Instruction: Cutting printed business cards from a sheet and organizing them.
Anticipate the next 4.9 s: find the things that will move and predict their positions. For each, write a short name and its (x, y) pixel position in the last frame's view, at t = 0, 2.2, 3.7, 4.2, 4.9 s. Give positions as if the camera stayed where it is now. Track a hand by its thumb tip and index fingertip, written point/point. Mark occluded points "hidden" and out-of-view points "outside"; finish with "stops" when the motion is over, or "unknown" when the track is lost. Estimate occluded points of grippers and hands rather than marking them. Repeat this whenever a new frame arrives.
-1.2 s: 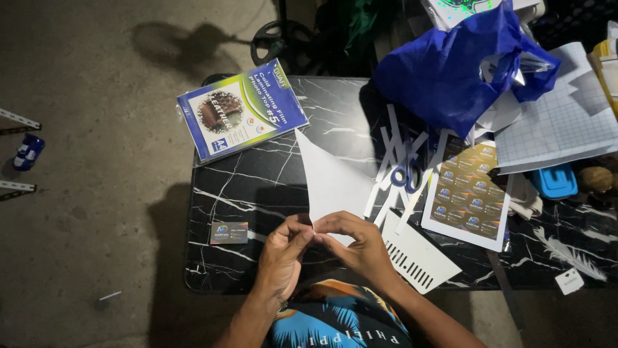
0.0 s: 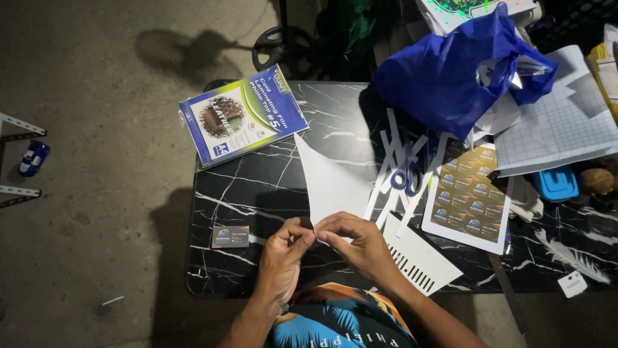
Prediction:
laminating film sheet with grid backing: (336, 189) (345, 202) (338, 198) (336, 201) (330, 198)
left hand: (312, 237)/(313, 238) (316, 273)/(317, 256) (311, 225)/(313, 225) (316, 227)/(318, 229) (312, 232)/(310, 225)
right hand: (321, 238)/(316, 235) (342, 216)/(342, 214) (321, 231)/(318, 226) (325, 229)/(322, 228) (318, 234)/(313, 222)

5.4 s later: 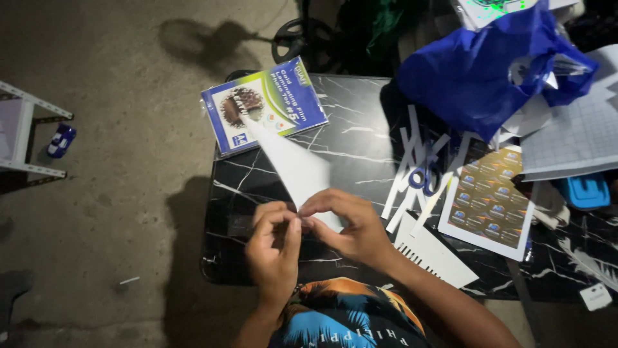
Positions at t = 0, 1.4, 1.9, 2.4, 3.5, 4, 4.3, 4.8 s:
laminating film sheet with grid backing: (299, 176) (313, 195) (307, 196) (307, 197) (306, 199) stops
left hand: (300, 221)/(299, 217) (359, 216)/(354, 214) (354, 213)/(350, 214) (358, 208)/(352, 210) (355, 189)/(350, 190) (347, 188)/(341, 185) (348, 190)/(345, 176) (342, 207)/(342, 178)
right hand: (312, 224)/(306, 213) (363, 217)/(367, 212) (366, 218)/(366, 209) (359, 208)/(358, 195) (363, 197)/(358, 181) (365, 194)/(364, 181) (367, 194)/(367, 179) (346, 199)/(344, 168)

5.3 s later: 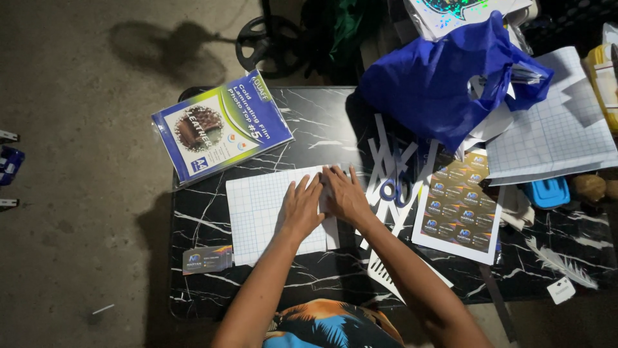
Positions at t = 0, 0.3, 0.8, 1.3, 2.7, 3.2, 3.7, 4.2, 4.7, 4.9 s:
laminating film sheet with grid backing: (283, 215) (282, 214) (283, 215) (289, 217) hidden hidden (262, 232) (167, 247) (118, 272) (131, 268)
printed business card sheet: (460, 204) (460, 204) (460, 204) (460, 204) (460, 206) (473, 210) (542, 247) (510, 222) (311, 227) (313, 229)
left hand: (321, 217)/(320, 184) (324, 216)/(323, 183) (331, 217)/(324, 183) (338, 220)/(338, 210) unknown
right hand: (326, 203)/(325, 172) (339, 223)/(332, 200) (348, 269)/(340, 244) (374, 243)/(373, 225) (477, 255)/(480, 253) (503, 256)/(504, 258) outside (608, 244)/(593, 236) (360, 264)/(361, 262) (360, 268)/(361, 267)

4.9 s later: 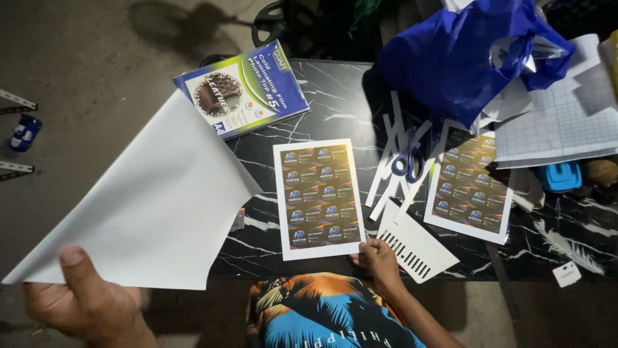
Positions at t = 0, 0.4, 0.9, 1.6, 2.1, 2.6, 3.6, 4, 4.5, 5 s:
laminating film sheet with grid backing: (150, 208) (187, 209) (313, 213) (316, 218) (315, 218) (313, 214) stops
printed business card sheet: (320, 199) (309, 148) stops
left hand: (85, 264)/(91, 254) (119, 233)/(127, 232) (272, 175)/(278, 174) (274, 175)/(275, 175) (274, 168)/(273, 170) (273, 162)/(269, 167) (274, 159)/(269, 166) (273, 159)/(269, 167) (274, 159)/(265, 157) (290, 176)/(284, 154)
right hand: (362, 244)/(363, 244) (360, 246)/(364, 243) (368, 171)/(367, 159) (353, 170)/(352, 172) (352, 165)/(352, 168) (351, 162)/(351, 166) (349, 159)/(353, 164) (349, 159)/(355, 158) (306, 177)/(313, 157) (311, 176)/(312, 155)

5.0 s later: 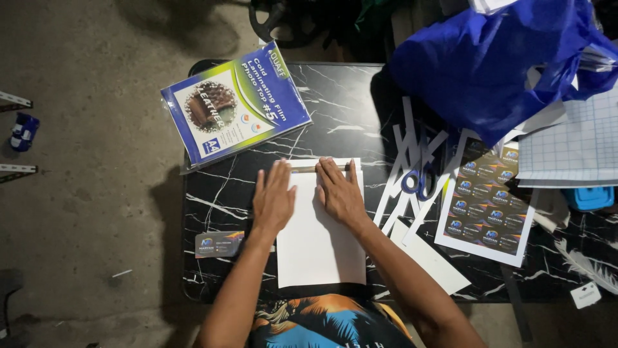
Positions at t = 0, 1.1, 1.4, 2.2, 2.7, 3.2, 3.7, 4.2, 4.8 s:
laminating film sheet with grid backing: (321, 226) (322, 225) (323, 224) (323, 226) (325, 216) (327, 185) (340, 162) (332, 181) (336, 182)
printed business card sheet: (309, 167) (309, 167) (309, 167) (309, 167) (305, 170) (329, 210) (345, 237) (333, 249) (334, 251)
white slotted plastic squeegee: (429, 261) (429, 261) (429, 261) (429, 261) (429, 261) (429, 261) (429, 261) (429, 261) (437, 250)
left hand: (296, 187)/(288, 163) (342, 188)/(333, 167) (295, 187)/(287, 163) (292, 192)/(284, 166) (288, 193)/(276, 190) (286, 185)/(275, 176) (314, 249)/(311, 236) (318, 276)/(318, 251) (319, 284)/(318, 258)
right hand: (319, 187)/(319, 163) (348, 187)/(348, 163) (349, 186)/(348, 164) (354, 186)/(354, 163) (334, 165)/(324, 147) (368, 152)/(367, 149) (357, 230)/(355, 227) (366, 266)/(365, 258) (419, 270)/(432, 240)

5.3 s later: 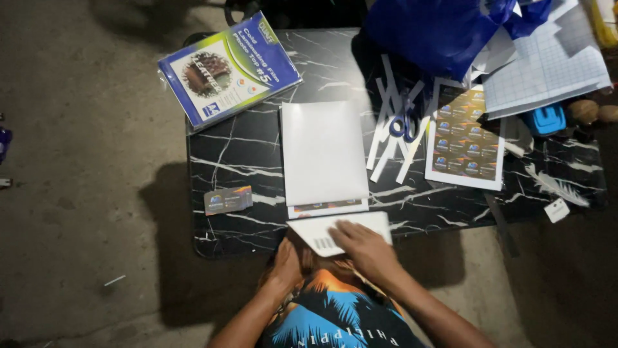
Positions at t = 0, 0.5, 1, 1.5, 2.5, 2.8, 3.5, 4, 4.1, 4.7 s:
laminating film sheet with grid backing: (324, 154) (324, 154) (324, 154) (319, 152) (339, 251) (339, 253) (323, 175) (318, 113) (317, 111) (318, 123)
white slotted plastic squeegee: (340, 233) (322, 225) (316, 231) (322, 226) hidden hidden hidden (307, 142) (306, 139) (310, 168)
left hand: (307, 250)/(304, 229) (305, 255)/(309, 239) (298, 256)/(299, 238) (286, 183)/(275, 167) (304, 255)/(312, 253) (303, 246)/(315, 247) (320, 259)/(315, 243) (321, 258)/(313, 234) (322, 256)/(314, 232) (321, 270)/(311, 244)
right hand: (344, 249)/(334, 224) (320, 236)/(317, 222) (320, 233)/(314, 221) (320, 232)/(315, 219) (322, 226)/(320, 213) (323, 222)/(322, 211) (321, 205)/(322, 199) (312, 149)/(308, 136) (312, 146)/(307, 134) (317, 173)/(309, 158)

